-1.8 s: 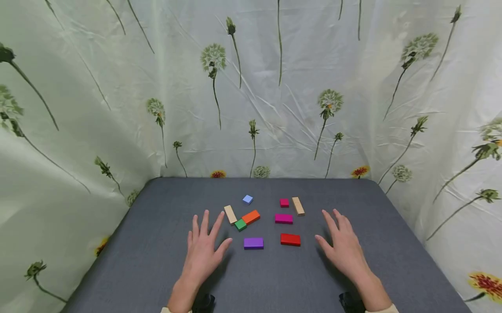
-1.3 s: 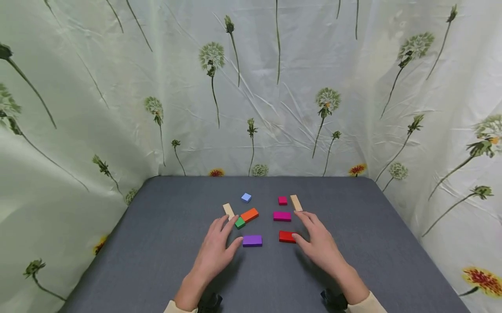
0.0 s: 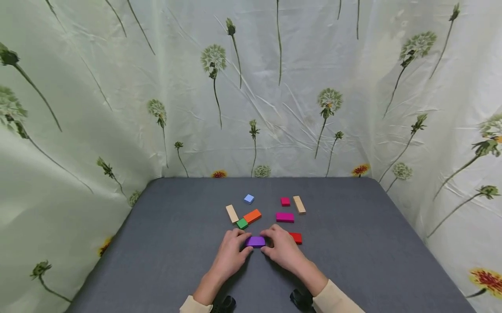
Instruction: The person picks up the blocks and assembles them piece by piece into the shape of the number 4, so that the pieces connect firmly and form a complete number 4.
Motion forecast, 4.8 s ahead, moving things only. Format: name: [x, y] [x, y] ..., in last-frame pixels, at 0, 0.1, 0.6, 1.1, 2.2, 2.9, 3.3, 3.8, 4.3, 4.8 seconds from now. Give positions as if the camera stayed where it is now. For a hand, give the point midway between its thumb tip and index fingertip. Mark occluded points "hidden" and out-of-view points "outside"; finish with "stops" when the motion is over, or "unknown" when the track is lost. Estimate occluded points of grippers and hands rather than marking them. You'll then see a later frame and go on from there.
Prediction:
purple rectangular block: [256, 242] [256, 242] [256, 243] [258, 242] [268, 239] stops
left hand: [249, 242] [250, 243] [250, 245] [252, 246] [261, 245] [265, 240] stops
right hand: [258, 244] [258, 245] [259, 246] [259, 241] [265, 232] [267, 230] [267, 231] [266, 232] [267, 232] [271, 226]

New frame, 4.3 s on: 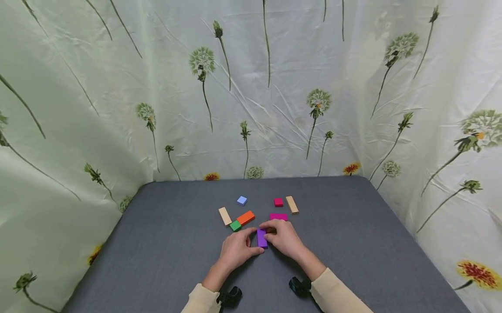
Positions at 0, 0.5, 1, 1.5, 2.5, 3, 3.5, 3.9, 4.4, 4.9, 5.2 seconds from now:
magenta rectangular block: [278, 217] [278, 217] [278, 217] [278, 217] [278, 219] [278, 219] [279, 220] [277, 219] [274, 218] [267, 217] [264, 219]
right hand: [260, 233] [263, 227] [273, 212] [274, 206] [275, 218] [274, 220] [275, 222] [274, 217] [270, 212] [263, 210] [260, 213]

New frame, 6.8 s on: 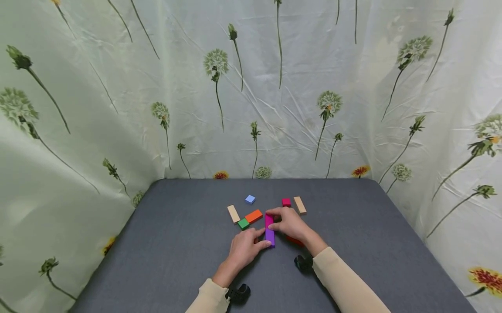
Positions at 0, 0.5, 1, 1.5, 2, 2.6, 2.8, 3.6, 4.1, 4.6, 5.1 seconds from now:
small pink square block: [286, 202] [286, 202] [286, 202] [286, 202] [286, 202] [285, 202] [285, 203] [285, 205] [282, 202] [274, 204] [269, 207]
right hand: [265, 220] [265, 221] [265, 220] [273, 206] [282, 202] [284, 203] [283, 204] [284, 204] [280, 203] [272, 205] [267, 209]

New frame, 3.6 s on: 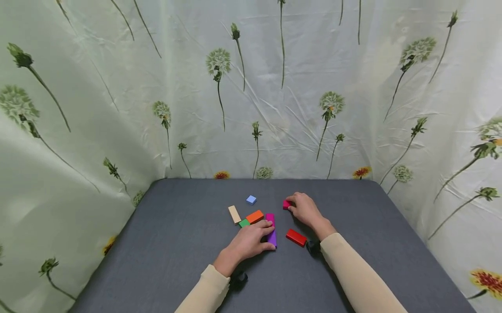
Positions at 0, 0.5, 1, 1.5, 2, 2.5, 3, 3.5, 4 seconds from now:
small pink square block: [286, 205] [283, 202] [276, 204] [271, 208] stops
right hand: [285, 205] [281, 203] [273, 205] [268, 209] stops

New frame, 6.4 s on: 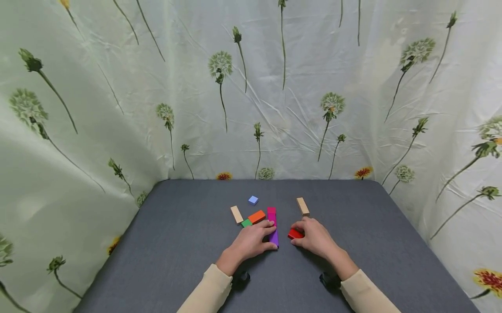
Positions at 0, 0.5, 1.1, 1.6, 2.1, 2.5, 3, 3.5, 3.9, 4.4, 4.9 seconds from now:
red rectangular block: [297, 235] [298, 235] [297, 231] [294, 225] [290, 215] [288, 210] [287, 208] stops
right hand: [290, 238] [289, 238] [289, 235] [286, 228] [282, 219] [281, 214] [280, 212] stops

